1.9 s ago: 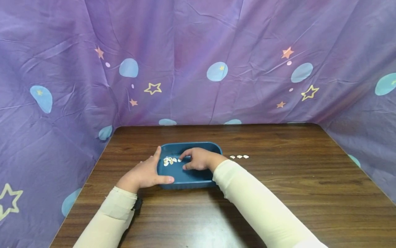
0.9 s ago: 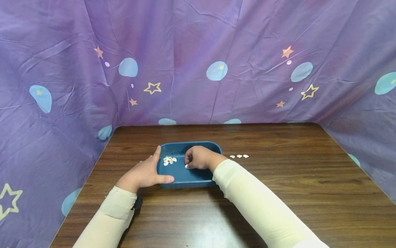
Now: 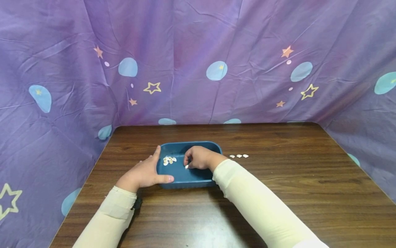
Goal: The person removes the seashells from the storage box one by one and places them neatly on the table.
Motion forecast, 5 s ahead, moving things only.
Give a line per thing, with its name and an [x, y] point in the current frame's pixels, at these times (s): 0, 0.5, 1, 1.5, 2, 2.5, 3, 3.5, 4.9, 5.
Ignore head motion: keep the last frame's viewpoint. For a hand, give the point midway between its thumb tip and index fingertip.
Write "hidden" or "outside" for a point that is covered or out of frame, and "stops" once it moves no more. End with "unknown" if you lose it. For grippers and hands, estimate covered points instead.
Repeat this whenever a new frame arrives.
small white seashell: [186, 167] [186, 167] [186, 166] [184, 160] [196, 148] [228, 145] [233, 159] [234, 160] hidden hidden
right hand: [193, 166] [194, 166] [194, 166] [191, 161] [204, 149] [234, 146] [240, 158] [240, 159] [195, 148] [191, 149]

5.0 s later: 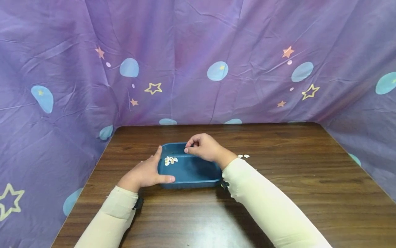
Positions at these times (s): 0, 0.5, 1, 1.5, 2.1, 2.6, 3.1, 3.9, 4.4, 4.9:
small white seashell: [175, 159] [175, 159] [175, 160] [175, 160] [179, 165] [179, 166] [179, 166] [178, 163] [178, 154] [197, 141]
right hand: [192, 150] [179, 153] [179, 157] [180, 161] [185, 164] [186, 165] [186, 166] [185, 163] [184, 155] [204, 142]

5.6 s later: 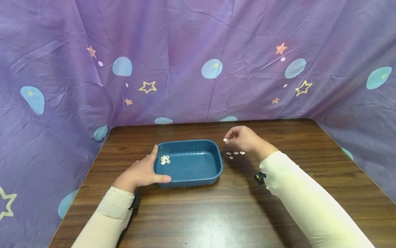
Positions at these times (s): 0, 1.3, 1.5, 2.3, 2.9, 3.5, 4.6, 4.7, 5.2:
small white seashell: [225, 140] [237, 158] stops
right hand: [230, 140] [242, 158] [243, 158] [242, 153] [214, 143] [187, 147] [170, 156] [171, 156] [173, 162]

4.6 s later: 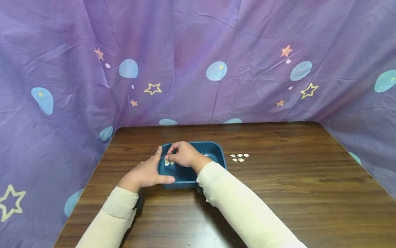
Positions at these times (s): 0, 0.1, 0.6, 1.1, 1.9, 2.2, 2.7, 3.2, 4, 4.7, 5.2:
small cream seashell: [172, 163] [172, 163] [172, 163] [174, 165] [175, 167] [175, 167] [174, 167] [175, 167] [171, 160] [208, 141] [236, 148]
right hand: [174, 157] [175, 157] [177, 163] [181, 165] [182, 166] [182, 166] [182, 166] [182, 166] [179, 159] [215, 142] [241, 149]

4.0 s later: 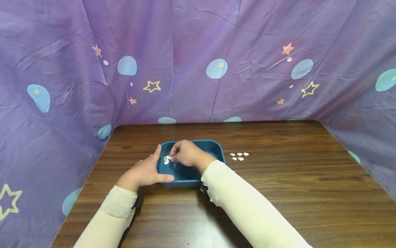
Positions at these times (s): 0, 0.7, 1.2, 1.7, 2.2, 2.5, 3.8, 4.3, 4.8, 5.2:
small cream seashell: [171, 158] [208, 139] [236, 147] [247, 157] [247, 159] [247, 159] hidden [247, 159] stops
right hand: [178, 158] [215, 141] [241, 148] [252, 156] [253, 159] [252, 159] [194, 143] [177, 151] [172, 156] [172, 160]

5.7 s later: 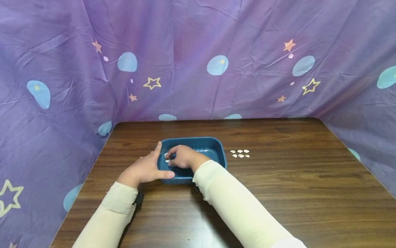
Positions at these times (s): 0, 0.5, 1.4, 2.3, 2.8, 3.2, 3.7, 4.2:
small white seashell: [168, 161] [171, 164] [173, 164] [173, 163] [173, 163] [173, 163] [173, 160] [175, 148]
right hand: [174, 161] [178, 163] [180, 162] [181, 162] [181, 162] [181, 163] [180, 160] [183, 150]

